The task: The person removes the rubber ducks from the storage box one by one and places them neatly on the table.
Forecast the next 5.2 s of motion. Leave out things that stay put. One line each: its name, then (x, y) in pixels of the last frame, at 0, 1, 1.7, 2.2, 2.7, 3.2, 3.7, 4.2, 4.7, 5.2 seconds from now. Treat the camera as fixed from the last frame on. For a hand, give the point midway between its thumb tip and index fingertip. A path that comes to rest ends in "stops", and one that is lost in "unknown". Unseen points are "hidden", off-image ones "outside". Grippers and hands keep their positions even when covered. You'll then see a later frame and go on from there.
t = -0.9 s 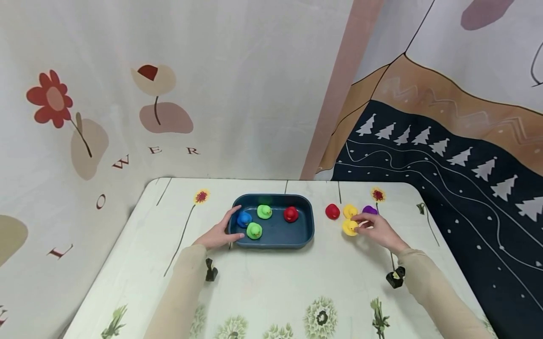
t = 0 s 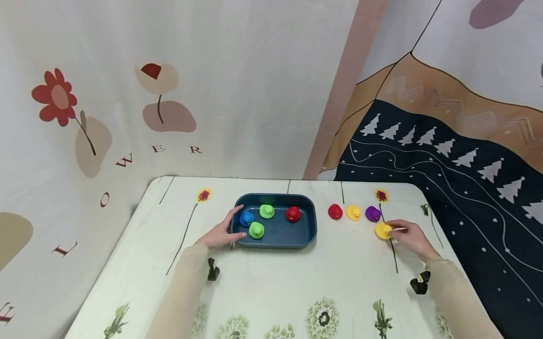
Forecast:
yellow rubber duck: (384, 231) (392, 217) stops
right hand: (380, 229) (389, 216) (390, 215) (390, 208) (369, 207) (347, 212) (324, 215) (301, 214) (287, 213) (284, 210)

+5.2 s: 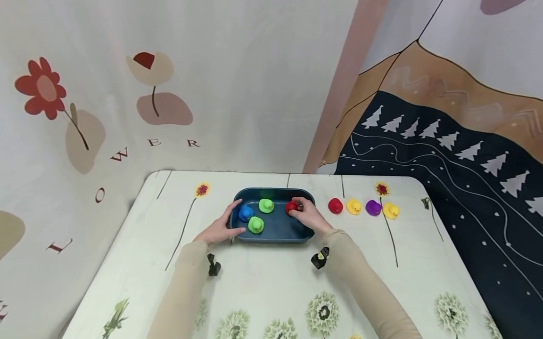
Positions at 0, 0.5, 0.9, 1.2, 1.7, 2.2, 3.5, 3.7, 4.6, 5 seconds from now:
red rubber duck: (292, 208) (280, 220) (278, 222) (280, 219) (288, 213) (301, 210) (336, 221) (338, 221) stops
right hand: (284, 206) (273, 219) (271, 220) (273, 218) (283, 211) (297, 207) (331, 218) (333, 218) (334, 224) (337, 221)

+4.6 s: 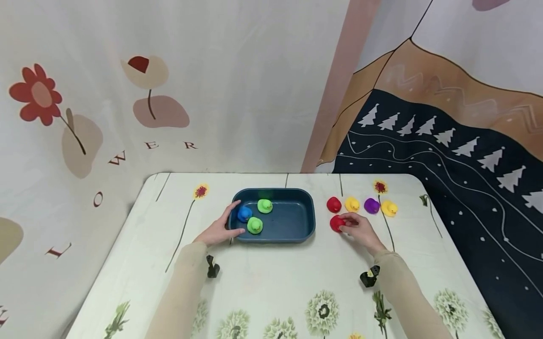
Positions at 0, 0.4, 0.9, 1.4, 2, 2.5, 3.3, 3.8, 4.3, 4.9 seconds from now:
right hand: (333, 223) (335, 220) (330, 217) (320, 219) (305, 215) (289, 216) (263, 220) (250, 223) (247, 223) (246, 227)

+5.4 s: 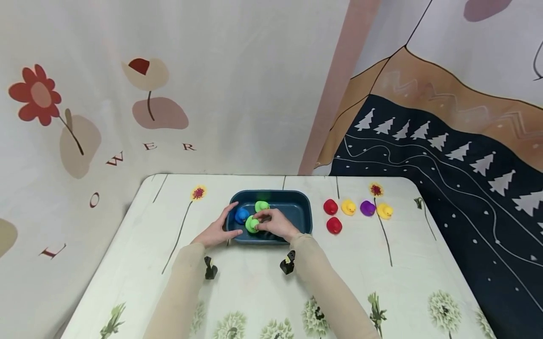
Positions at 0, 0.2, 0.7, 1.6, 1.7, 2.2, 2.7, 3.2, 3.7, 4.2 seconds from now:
green rubber duck: (252, 224) (253, 223) (255, 222) (273, 221) (275, 221) (286, 218) (299, 216) (309, 216) (322, 217) (335, 218)
right hand: (245, 224) (246, 223) (249, 221) (268, 220) (270, 220) (281, 217) (293, 215) (305, 214) (318, 215) (331, 216)

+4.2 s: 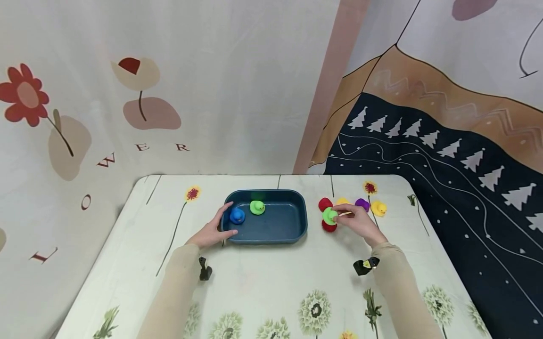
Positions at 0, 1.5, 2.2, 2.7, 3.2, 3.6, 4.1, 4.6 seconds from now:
green rubber duck: (330, 217) (348, 223) stops
right hand: (326, 215) (344, 221) (346, 223) (347, 221) (345, 214) (336, 212) (325, 210) (308, 209)

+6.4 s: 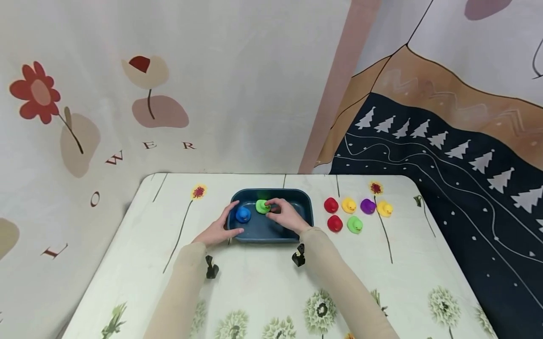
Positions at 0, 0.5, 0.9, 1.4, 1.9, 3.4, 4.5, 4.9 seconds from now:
green rubber duck: (263, 206) (263, 207) (260, 217) (262, 220) (268, 220) (299, 216) (327, 216) (338, 218)
right hand: (258, 210) (253, 208) (253, 216) (254, 220) (260, 219) (293, 214) (323, 215) (335, 217)

